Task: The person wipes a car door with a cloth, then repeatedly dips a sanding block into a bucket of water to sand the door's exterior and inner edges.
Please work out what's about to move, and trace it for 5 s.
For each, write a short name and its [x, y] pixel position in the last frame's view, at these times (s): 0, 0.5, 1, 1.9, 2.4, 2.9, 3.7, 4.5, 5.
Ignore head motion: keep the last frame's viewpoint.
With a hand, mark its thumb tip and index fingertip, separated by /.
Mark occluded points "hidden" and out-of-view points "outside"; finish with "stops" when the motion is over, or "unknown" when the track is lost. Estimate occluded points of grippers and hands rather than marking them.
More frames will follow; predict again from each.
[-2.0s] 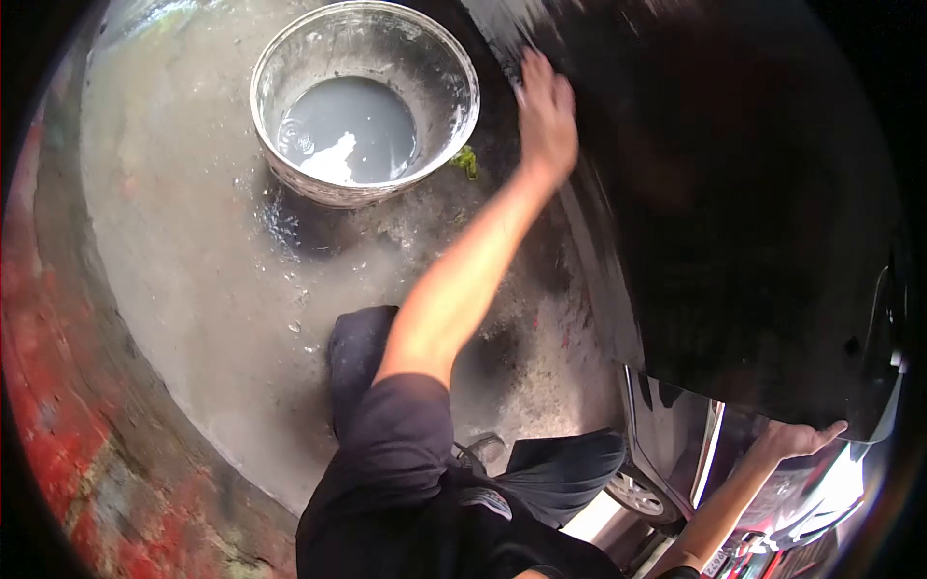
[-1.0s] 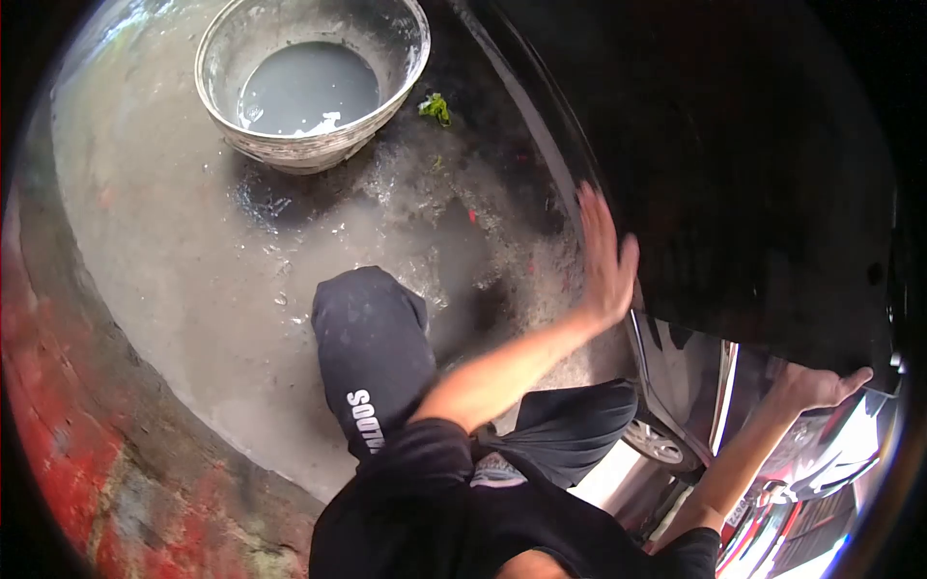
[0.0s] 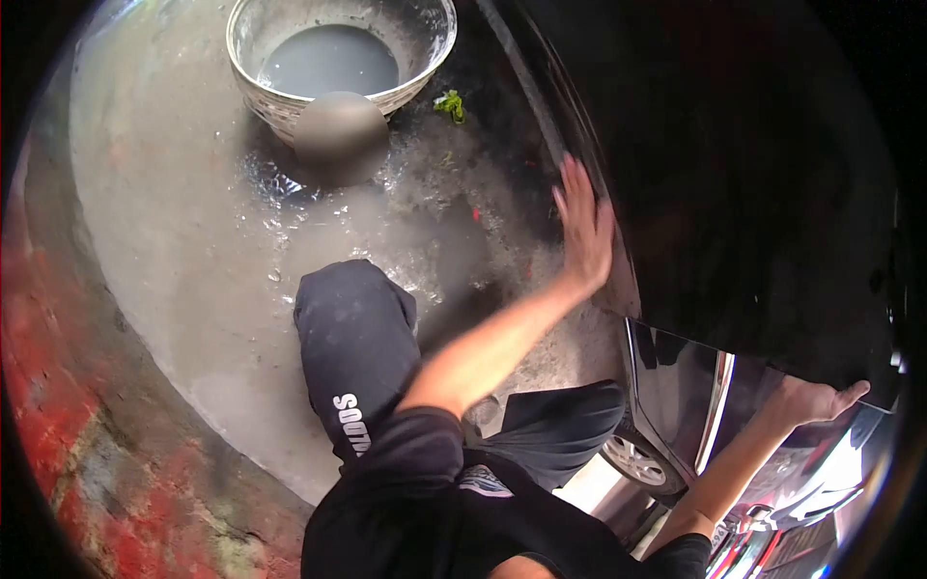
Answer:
black car door: [736, 174] [732, 178] [738, 187] [745, 194] [745, 187] [748, 190] [737, 155] [734, 159] [738, 173]
left hand: [605, 193]/[573, 151] [586, 153]/[555, 114] [599, 125]/[569, 82] [599, 120]/[568, 77] [601, 115]/[576, 69] [600, 106]/[566, 62] [531, 8]/outside [572, 66]/[547, 24] [578, 65]/[548, 25]

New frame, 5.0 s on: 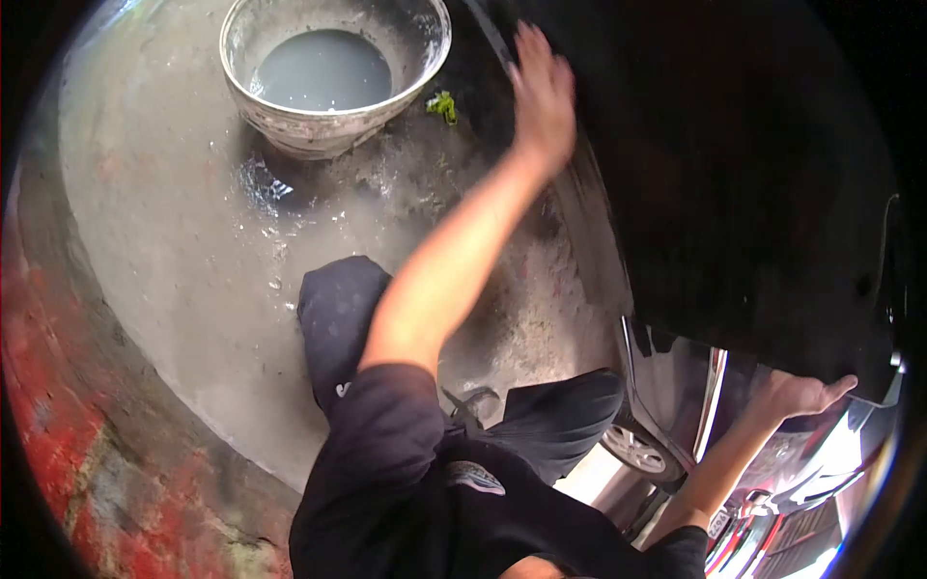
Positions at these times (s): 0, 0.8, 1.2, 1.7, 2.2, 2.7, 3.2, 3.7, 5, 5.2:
black sanding block: hidden hidden hidden hidden hidden hidden hidden hidden [570, 161] [447, 86]
black car door: [729, 174] [730, 185] [736, 168] [725, 157] [723, 152] [720, 151] [701, 149] [724, 201] [706, 135] [706, 135]
left hand: [573, 73]/[542, 32] [627, 245]/[609, 197] [612, 176]/[591, 129] [569, 70]/[543, 32] outside outside outside [539, 163]/[539, 150] [395, 90]/[382, 79] [334, 83]/[332, 70]
right hand: [855, 375]/[855, 337] [854, 370]/[854, 328] [855, 372]/[854, 336] [853, 367]/[850, 328] [850, 369]/[848, 328] [850, 362]/[845, 334] [839, 353]/[844, 337] [826, 330]/[837, 340] [582, 174]/[577, 134] [463, 109]/[469, 65]

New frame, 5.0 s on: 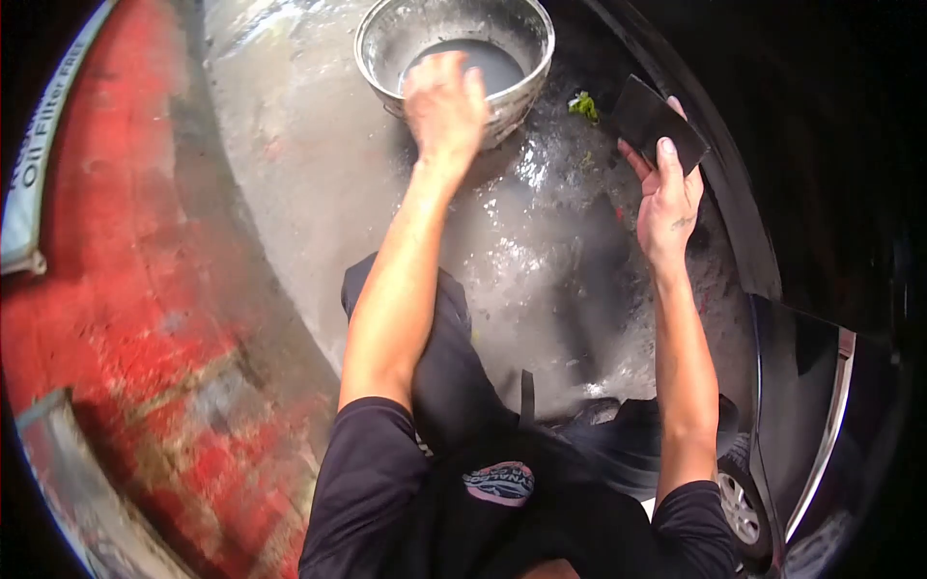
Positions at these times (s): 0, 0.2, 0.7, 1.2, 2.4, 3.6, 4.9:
white plastic bucket: [456, 58] [457, 55] [447, 47] [460, 52] [479, 67] [475, 66] [486, 82]
black sanding block: [659, 127] [527, 68] [466, 70] [457, 83] [613, 1] hidden hidden
left hand: [494, 79]/[483, 71] [453, 80]/[450, 70] [437, 84]/[436, 66] [370, 60]/[353, 37] [374, 51]/[371, 34] [366, 49]/[368, 33] [373, 47]/[376, 35]
right hand: [668, 138]/[665, 102] [542, 85]/[540, 48] [467, 71]/[458, 63] [469, 94]/[465, 91] [646, 35]/[615, 7] [717, 107]/[681, 68] [721, 165]/[698, 129]

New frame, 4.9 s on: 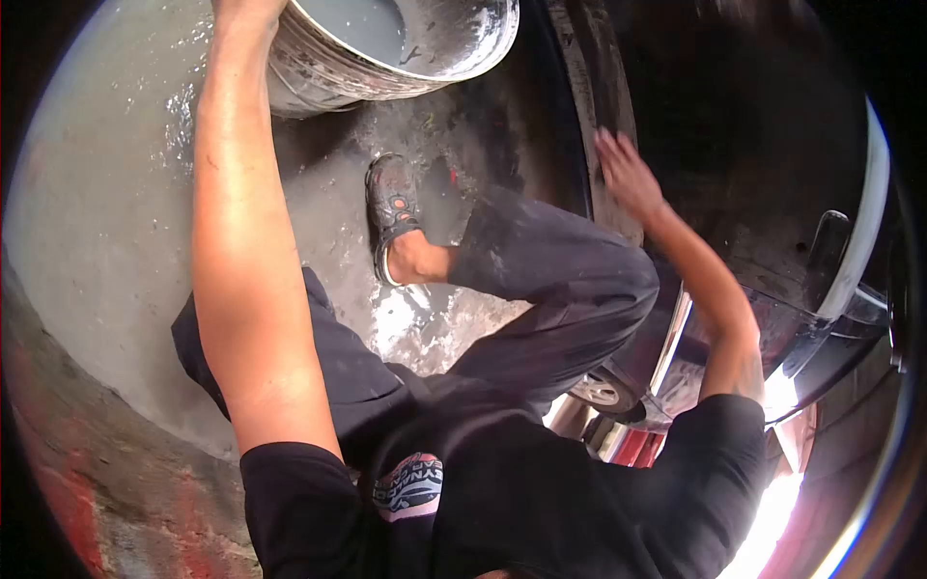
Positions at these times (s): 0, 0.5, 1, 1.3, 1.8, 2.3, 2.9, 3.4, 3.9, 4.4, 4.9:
white plastic bucket: [388, 35] [392, 29] [392, 33] [390, 43] [392, 43] [386, 43] [389, 46] [387, 53] [386, 24] [386, 12] [383, 14]
right hand: [612, 169]/[599, 135] [618, 189]/[607, 161] [629, 170]/[612, 138] [623, 193]/[613, 164] [639, 197]/[625, 164] [649, 175]/[631, 139] [613, 83]/[595, 46] [612, 113]/[595, 80] [591, 71]/[575, 35] [592, 83]/[580, 47] [597, 107]/[581, 67]

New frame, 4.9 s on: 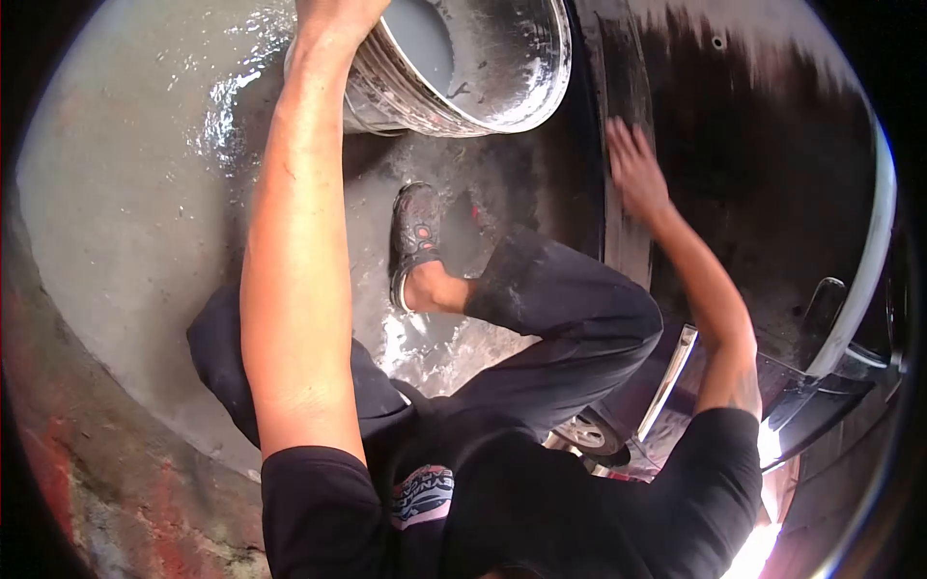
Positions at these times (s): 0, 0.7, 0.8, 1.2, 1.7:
black sanding block: hidden [618, 38] [619, 28] [623, 11] [631, 20]
right hand: [622, 165]/[613, 125] [636, 85]/[619, 53] [635, 81]/[621, 47] [645, 70]/[627, 31] [651, 74]/[632, 36]

